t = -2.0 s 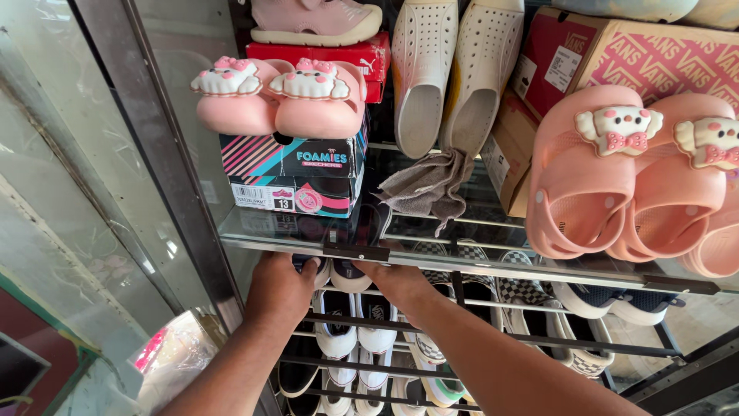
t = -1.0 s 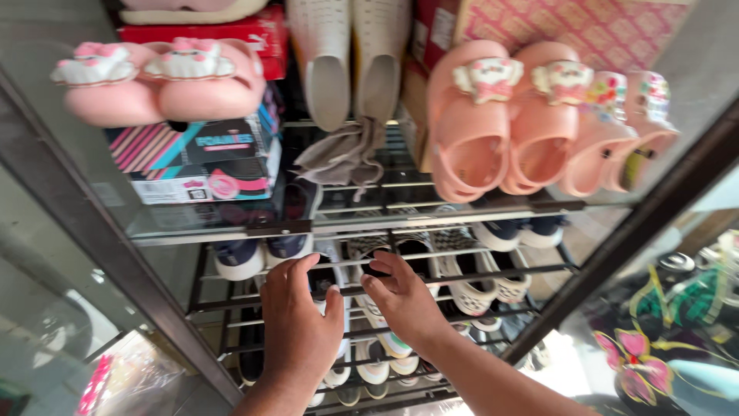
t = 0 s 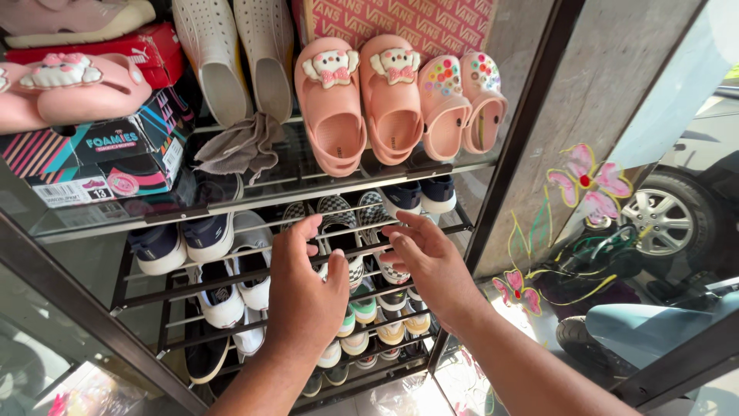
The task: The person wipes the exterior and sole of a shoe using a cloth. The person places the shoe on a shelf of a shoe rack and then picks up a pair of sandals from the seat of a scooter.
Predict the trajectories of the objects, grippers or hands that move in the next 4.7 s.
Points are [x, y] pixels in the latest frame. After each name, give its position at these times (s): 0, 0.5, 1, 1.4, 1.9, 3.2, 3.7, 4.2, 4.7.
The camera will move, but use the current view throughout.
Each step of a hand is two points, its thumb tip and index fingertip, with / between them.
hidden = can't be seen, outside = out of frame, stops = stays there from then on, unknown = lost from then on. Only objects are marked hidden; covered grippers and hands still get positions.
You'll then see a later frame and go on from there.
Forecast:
left hand: [339, 257]/[316, 222] [374, 269]/[356, 230] [387, 276]/[371, 233] [425, 274]/[413, 229] [498, 279]/[489, 225] [434, 230]/[417, 184] [431, 235]/[413, 196] [413, 236]/[400, 218] [405, 230]/[400, 243]
right hand: [398, 237]/[395, 218] [434, 245]/[432, 225] [445, 261]/[446, 239] [482, 263]/[479, 241] [538, 279]/[533, 251] [479, 245]/[477, 226] [482, 243]/[480, 228] [464, 244]/[466, 234] [453, 225]/[450, 233]

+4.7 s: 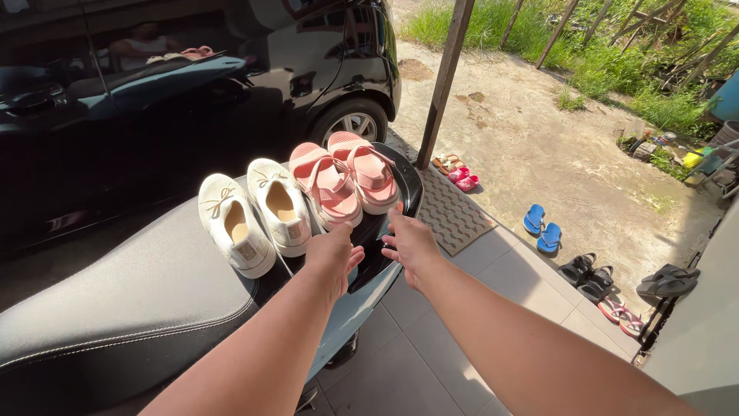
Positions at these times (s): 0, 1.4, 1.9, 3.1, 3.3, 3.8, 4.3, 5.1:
pink strappy sandal: [324, 185] [299, 172] [319, 188] [270, 161] [247, 159] [229, 140] [222, 129] [187, 117]
pink strappy sandal: [364, 171] [360, 165] [386, 197] [370, 197] [361, 205] [346, 192] [368, 205] [367, 201]
left hand: [347, 224]/[344, 238] [331, 230]/[342, 239] [350, 259]/[354, 269] [299, 245]/[305, 255] [268, 231]/[277, 241] [236, 204]/[248, 225] [236, 210]/[251, 235] [246, 229]/[260, 248]
right hand: [392, 211]/[391, 219] [390, 213]/[378, 220] [400, 242]/[394, 248] [397, 238]/[381, 242] [390, 240]/[376, 245] [371, 218]/[357, 227] [388, 231]/[378, 236] [386, 226]/[396, 236]

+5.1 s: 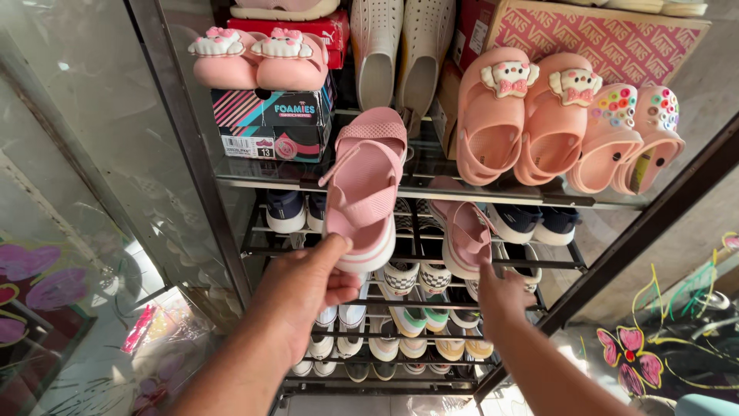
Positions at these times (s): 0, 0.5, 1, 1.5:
pink strappy sandal: [366, 188] [374, 213] [345, 259] [341, 247]
pink strappy sandal: [462, 231] [444, 235] hidden hidden
grey cloth: [378, 58] [378, 58] [285, 155] [268, 134]
left hand: [345, 245]/[353, 264] [356, 264]/[362, 287] [283, 153]/[271, 136] [254, 134]/[238, 126]
right hand: [478, 262]/[487, 274] [397, 263]/[390, 247] [393, 283]/[375, 272] [384, 267]/[370, 260]

